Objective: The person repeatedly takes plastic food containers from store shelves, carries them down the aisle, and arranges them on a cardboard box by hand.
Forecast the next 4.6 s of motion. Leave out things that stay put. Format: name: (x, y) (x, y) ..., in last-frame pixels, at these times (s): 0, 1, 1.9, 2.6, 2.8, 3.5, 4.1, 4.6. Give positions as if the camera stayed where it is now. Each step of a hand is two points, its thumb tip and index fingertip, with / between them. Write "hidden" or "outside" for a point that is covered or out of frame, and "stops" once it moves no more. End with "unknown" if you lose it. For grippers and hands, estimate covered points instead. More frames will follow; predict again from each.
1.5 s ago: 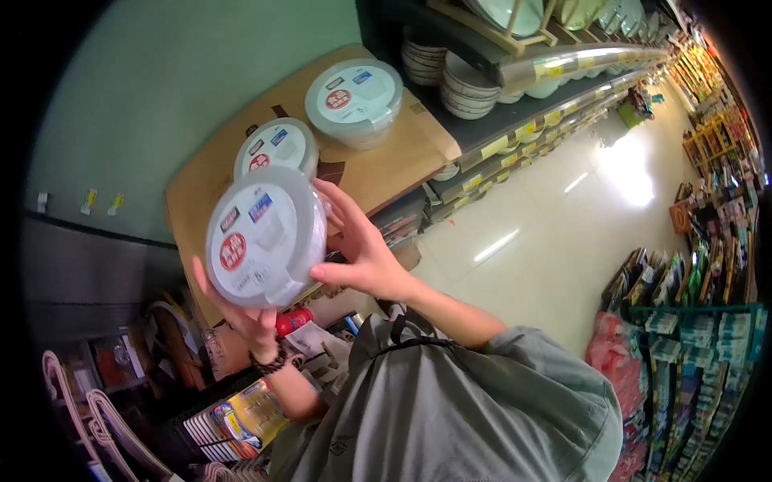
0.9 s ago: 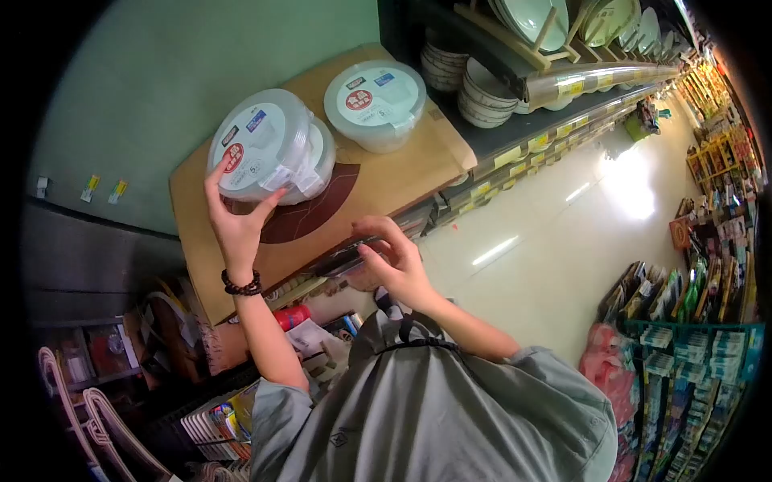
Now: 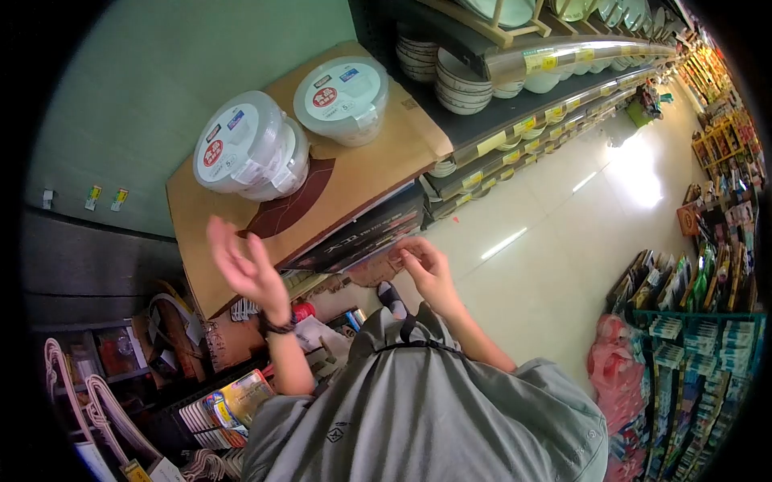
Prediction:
left hand: (254, 236)/(215, 225) (524, 327)/(526, 325) (658, 350)/(656, 350) (640, 432)/(638, 433) (643, 447)/(642, 447) outside outside outside
right hand: (402, 252)/(394, 248) (539, 316)/(527, 301) (648, 372)/(648, 369) (633, 447)/(632, 446) (635, 461)/(635, 459) outside outside outside

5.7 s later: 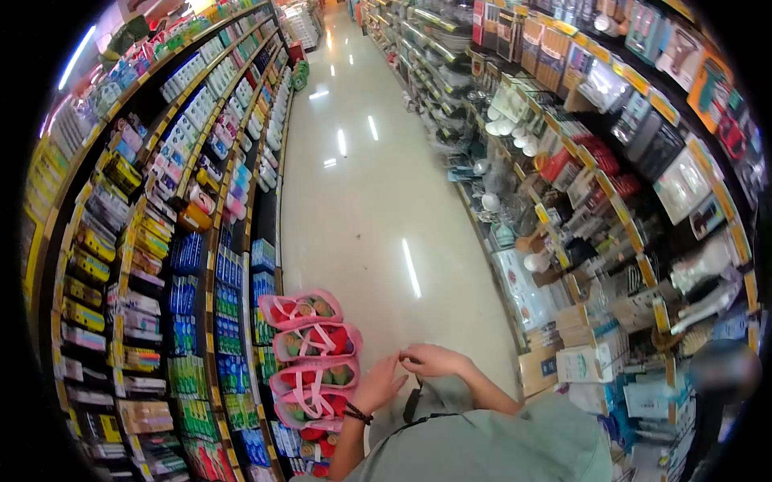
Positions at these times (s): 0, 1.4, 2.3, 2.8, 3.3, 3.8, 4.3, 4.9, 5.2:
round clear plastic food container set: hidden hidden (403, 12) (403, 12) (403, 12) (402, 14) (389, 11) (363, 19) (358, 25)
left hand: (405, 377)/(398, 351) (371, 109)/(372, 111) (353, 58)/(352, 59) (366, 37)/(367, 37) (382, 17)/(384, 15) (401, 14)/(404, 13) (385, 11)/(390, 10) (358, 17)/(368, 19) (349, 26)/(366, 24)
right hand: (402, 365)/(396, 355) (379, 88)/(378, 91) (362, 41)/(360, 44) (380, 30)/(379, 31) (394, 16)/(400, 16) (399, 14)/(406, 15) (385, 14)/(391, 14) (359, 22)/(362, 24) (351, 27)/(354, 29)

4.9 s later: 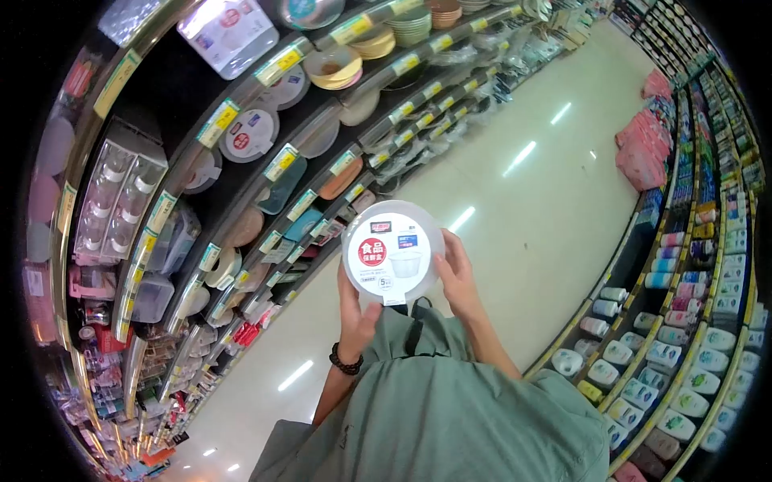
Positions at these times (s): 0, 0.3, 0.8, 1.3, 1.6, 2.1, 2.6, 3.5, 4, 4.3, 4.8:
round clear plastic food container set: (393, 252) (477, 227) (578, 126) (619, 100) (630, 80) (639, 55) (646, 39) (653, 35) (647, 22) (649, 21) (649, 16)
left hand: (380, 301)/(349, 255) (470, 289)/(429, 213) (568, 148)/(556, 114) (600, 112)/(590, 79) (622, 77)/(613, 54) (628, 58)/(621, 40) (636, 35)/(636, 28) (650, 30)/(646, 26) (643, 18)/(640, 18) (645, 17)/(642, 17) (646, 14)/(644, 12)
right hand: (434, 256)/(436, 231) (512, 241)/(512, 220) (607, 150)/(602, 140) (642, 117)/(634, 108) (644, 102)/(638, 96) (656, 67)/(649, 65) (658, 52)/(654, 50) (660, 46)/(656, 43) (652, 26)/(651, 29) (652, 23)/(653, 27) (653, 20)/(652, 21)

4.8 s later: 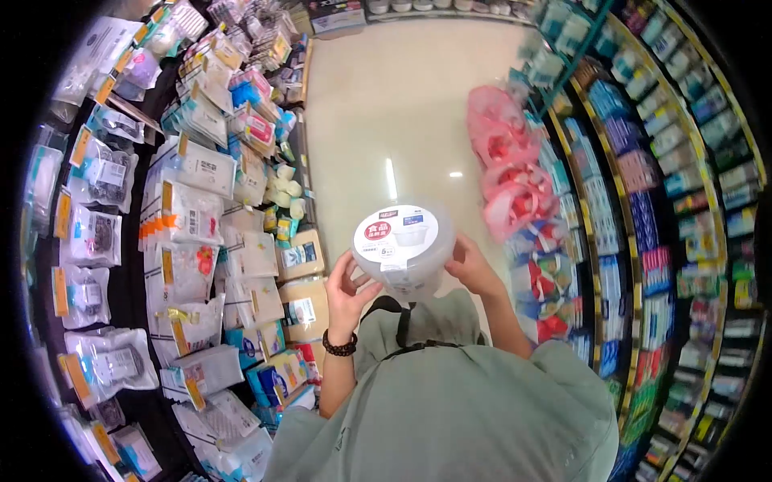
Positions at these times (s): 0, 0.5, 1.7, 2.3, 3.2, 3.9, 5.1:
round clear plastic food container set: (403, 246) (342, 95) outside outside outside outside outside
left hand: (380, 285)/(359, 247) (323, 111)/(317, 104) outside outside outside outside outside
right hand: (437, 267)/(431, 223) (359, 97)/(364, 79) outside outside outside outside outside

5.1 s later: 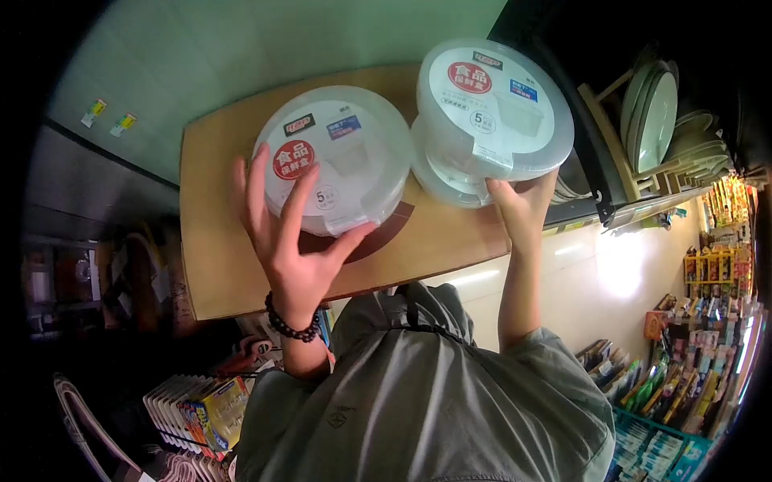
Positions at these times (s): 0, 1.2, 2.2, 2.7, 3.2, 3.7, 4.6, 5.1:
round clear plastic food container set: (334, 157) (334, 157) (356, 157) (208, 169) (203, 135) stops
round clear plastic food container set: (355, 203) (355, 203) (355, 203) (355, 203) (352, 179) (301, 99) (280, 94) (280, 94)
round clear plastic food container set: (456, 175) (456, 175) (456, 175) (456, 175) (456, 175) (456, 175) (480, 106) (458, 65)
round clear plastic food container set: (493, 111) (493, 119) (487, 109) (487, 109) (487, 109) (487, 109) (392, 85) (388, 119)
left hand: (360, 215)/(318, 177) (392, 231)/(343, 171) (424, 225)/(383, 192) (240, 208)/(204, 196) (346, 234)/(330, 180) (296, 142)/(279, 101) (411, 145)/(388, 85) (397, 170)/(383, 132)
right hand: (478, 177)/(532, 127) (480, 194)/(563, 136) (524, 405)/(524, 398) (524, 372)/(522, 363) (477, 317)/(468, 310) (511, 274)/(502, 262) (459, 146)/(518, 109) (447, 96)/(498, 62)

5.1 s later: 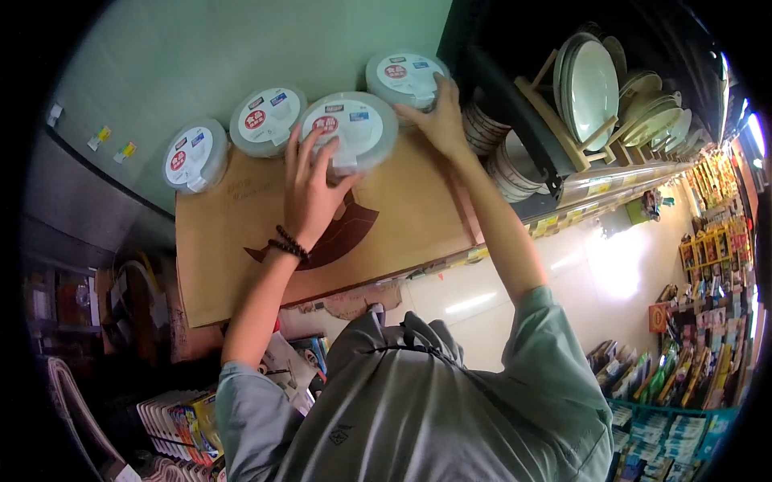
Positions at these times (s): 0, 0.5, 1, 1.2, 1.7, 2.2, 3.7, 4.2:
round clear plastic food container set: (346, 135) (340, 98) (335, 89) (333, 93) (332, 91) (332, 91) hidden hidden
left hand: (355, 175)/(338, 143) (342, 133)/(325, 99) (330, 122)/(316, 86) (325, 121)/(315, 84) (208, 173)/(181, 152) (208, 168)/(189, 145) outside outside
right hand: (396, 110)/(440, 74) (412, 108)/(454, 80) (412, 109)/(447, 73) (407, 106)/(445, 65) (440, 181)/(458, 132) (524, 338)/(526, 329) outside outside

